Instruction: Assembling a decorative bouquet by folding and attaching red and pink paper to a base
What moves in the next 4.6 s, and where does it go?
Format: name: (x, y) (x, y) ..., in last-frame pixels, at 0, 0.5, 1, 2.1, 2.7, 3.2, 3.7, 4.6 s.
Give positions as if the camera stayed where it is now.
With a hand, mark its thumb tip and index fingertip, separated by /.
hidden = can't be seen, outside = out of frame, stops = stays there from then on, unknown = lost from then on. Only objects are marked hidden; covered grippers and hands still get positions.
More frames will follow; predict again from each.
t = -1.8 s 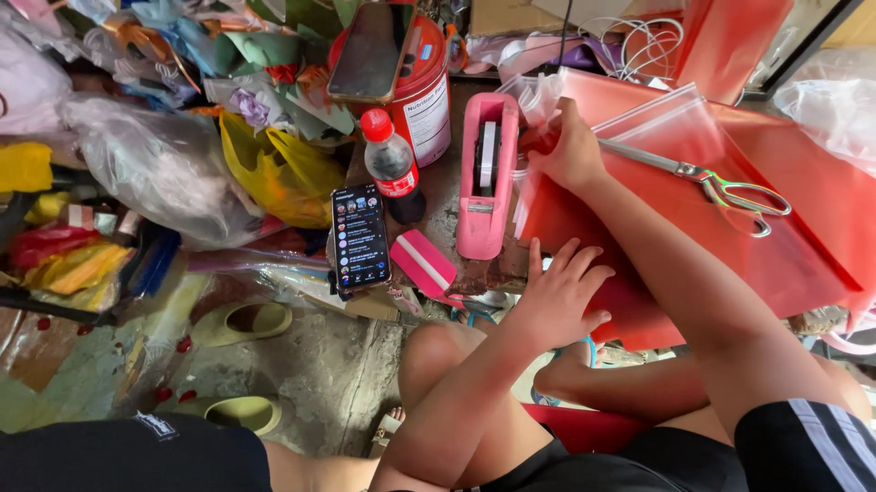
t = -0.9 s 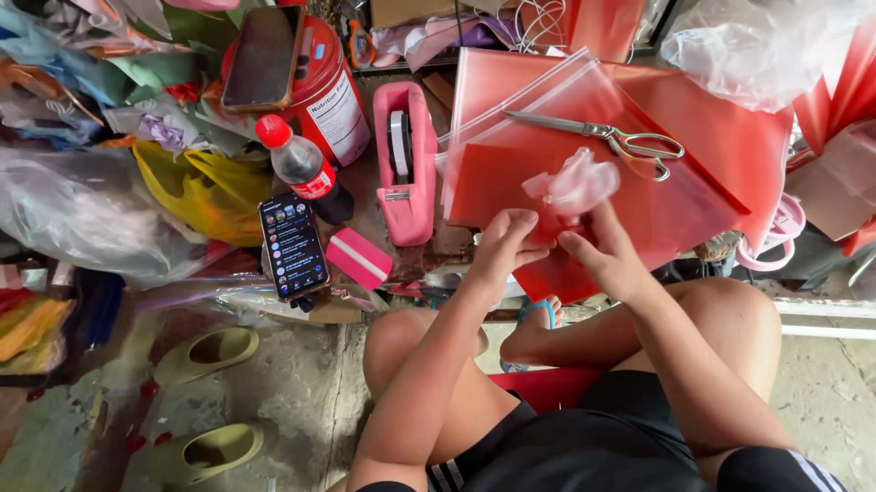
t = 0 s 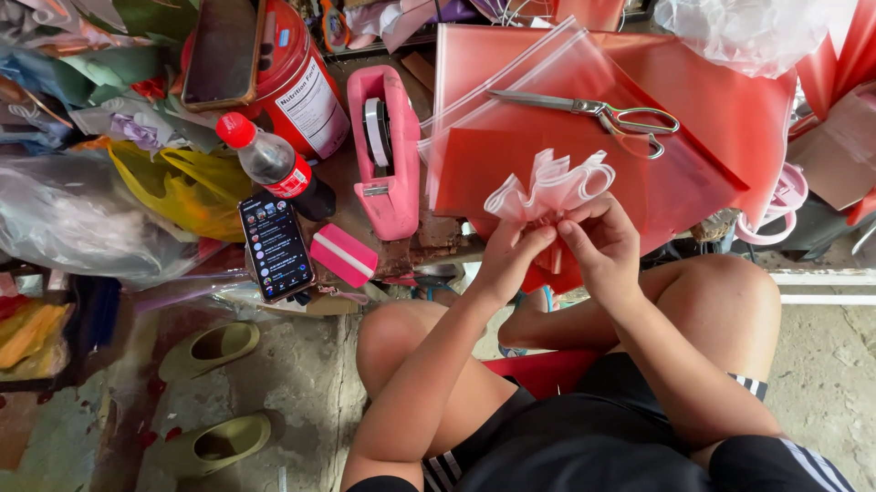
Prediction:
pink and red folded paper ruffle: (520, 208) (522, 188) (527, 207) (531, 206) (472, 201) (474, 203) (573, 276) (534, 217)
pink and red folded paper ruffle: (572, 191) (591, 187) (597, 199) (593, 194) (516, 192) (526, 197) (637, 321) (639, 198)
cardboard bouquet base with red paper cones: (838, 157) (838, 157) (838, 157) hidden outside outside (675, 94) (573, 122)
left hand: (555, 235)/(555, 234) (549, 222)/(546, 215) (569, 241)/(558, 225) (562, 238)/(558, 230) (515, 229)/(514, 223) (522, 232)/(508, 232) (590, 315)/(595, 298) (563, 242)/(559, 228)
right hand: (567, 222)/(576, 219) (580, 219)/(593, 215) (575, 227)/(592, 216) (594, 227)/(598, 223) (840, 159)/outside outside (711, 120)/(703, 108) (585, 236)/(594, 225)

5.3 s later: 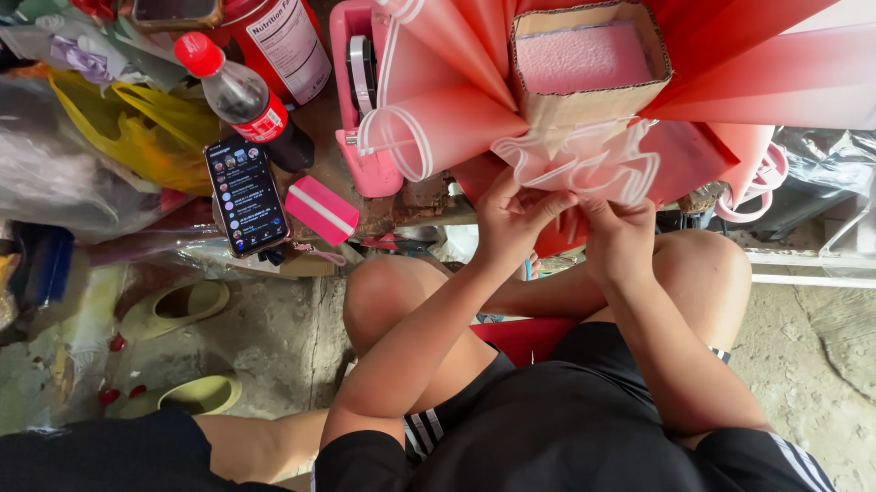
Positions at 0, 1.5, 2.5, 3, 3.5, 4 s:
pink and red folded paper ruffle: (541, 167) (557, 145) (531, 103) (528, 89) (510, 49) (512, 79)
pink and red folded paper ruffle: (616, 171) (624, 149) (581, 116) (591, 83) (573, 67) (559, 54)
left hand: (575, 197)/(553, 164) (570, 182)/(563, 169) (535, 137)/(524, 125) (532, 114)/(525, 103) (512, 32)/(509, 29) (517, 74)/(515, 73)
right hand: (573, 189)/(574, 196) (576, 180)/(586, 186) (555, 127)/(617, 73) (575, 89)/(582, 64) outside (551, 60)/(569, 70)

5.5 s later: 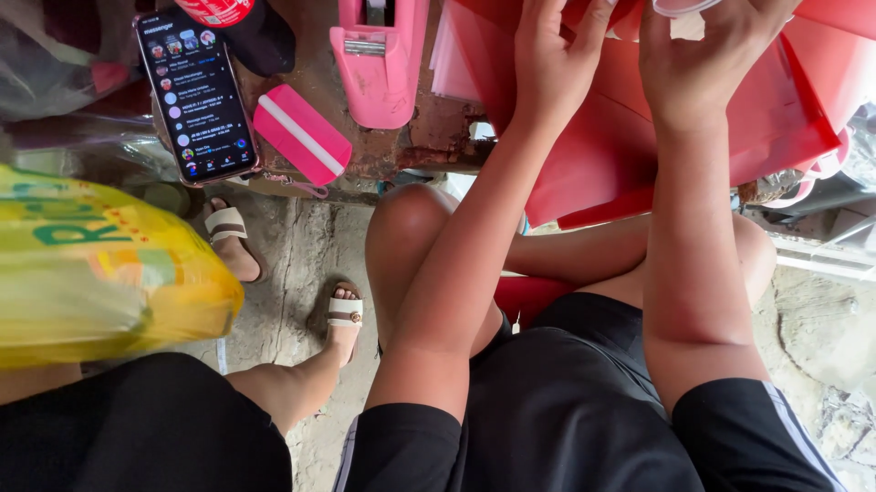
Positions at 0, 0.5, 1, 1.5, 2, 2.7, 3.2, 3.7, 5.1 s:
pink and red folded paper ruffle: hidden hidden outside outside (588, 122) (535, 166) (526, 187) (522, 210) (524, 231)
pink and red folded paper ruffle: hidden hidden outside (822, 43) (510, 21) stops
left hand: outside outside outside (651, 48)/(643, 45) (558, 163)/(532, 176) (550, 209)/(542, 206) (542, 221)/(507, 212) (541, 240)/(500, 235) (514, 214)/(493, 210)

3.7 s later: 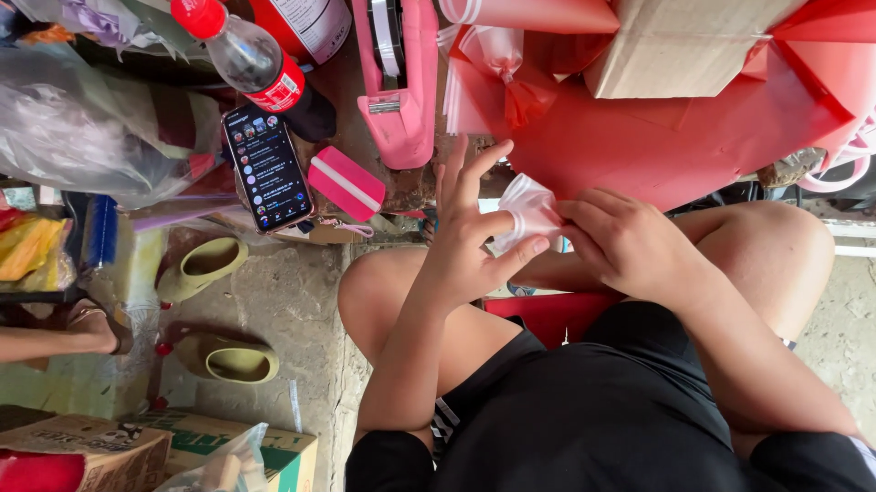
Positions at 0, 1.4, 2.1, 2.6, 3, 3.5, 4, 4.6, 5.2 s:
pink and red folded paper ruffle: (531, 216) (537, 235) (538, 221) (544, 217) (545, 214) (566, 199) (559, 206) (595, 179) (602, 177)
left hand: (547, 238)/(513, 240) (522, 220)/(503, 219) (503, 208)/(494, 197) (541, 234)/(513, 232) (548, 244)/(528, 241) (545, 242)/(493, 178) (560, 224)/(550, 210) (576, 209)/(556, 173) (558, 206)/(542, 189)
right hand: (564, 230)/(560, 215) (567, 242)/(566, 225) (575, 226)/(568, 215) (580, 233)/(571, 222) (577, 238)/(571, 223) (590, 226)/(577, 240) (561, 228)/(569, 227) (608, 210)/(607, 205) (616, 203)/(618, 199)

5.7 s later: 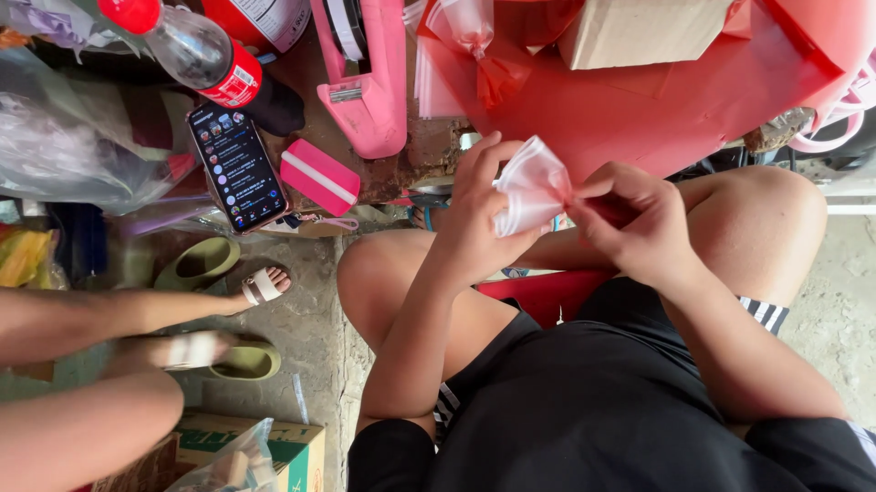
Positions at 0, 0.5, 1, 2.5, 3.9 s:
pink and red folded paper ruffle: (537, 189) (546, 206) (540, 225) (579, 198) (578, 183)
left hand: (553, 217)/(517, 212) (534, 240)/(514, 214) (535, 203)/(527, 210) (568, 282)/(546, 152) (479, 180)/(514, 177)
right hand: (570, 205)/(573, 200) (578, 221)/(577, 217) (576, 231)/(574, 221) (600, 216)/(590, 219) (597, 218)/(597, 209)

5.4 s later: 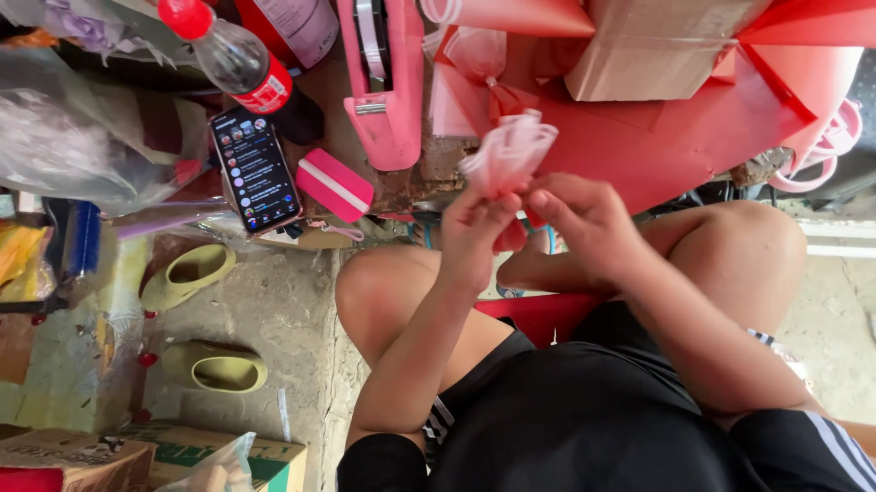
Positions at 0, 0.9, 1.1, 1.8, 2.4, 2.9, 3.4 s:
pink and red folded paper ruffle: (506, 164) (429, 154) (467, 151) (583, 88) (611, 34) (605, 39) (631, 41)
pink and red folded paper ruffle: (486, 66) (494, 82) (534, 143) (667, 84) (709, 27) (696, 35) (698, 45)
left hand: (518, 197)/(520, 184) (445, 183)/(450, 164) (478, 183)/(477, 167) (590, 141)/(582, 123) (626, 81)/(615, 70) stops
right hand: (529, 197)/(523, 208) (506, 115)/(504, 115) (502, 170)/(502, 173) (618, 125)/(625, 129) (654, 72)/(664, 79) (643, 69)/(654, 83) (653, 82)/(662, 85)

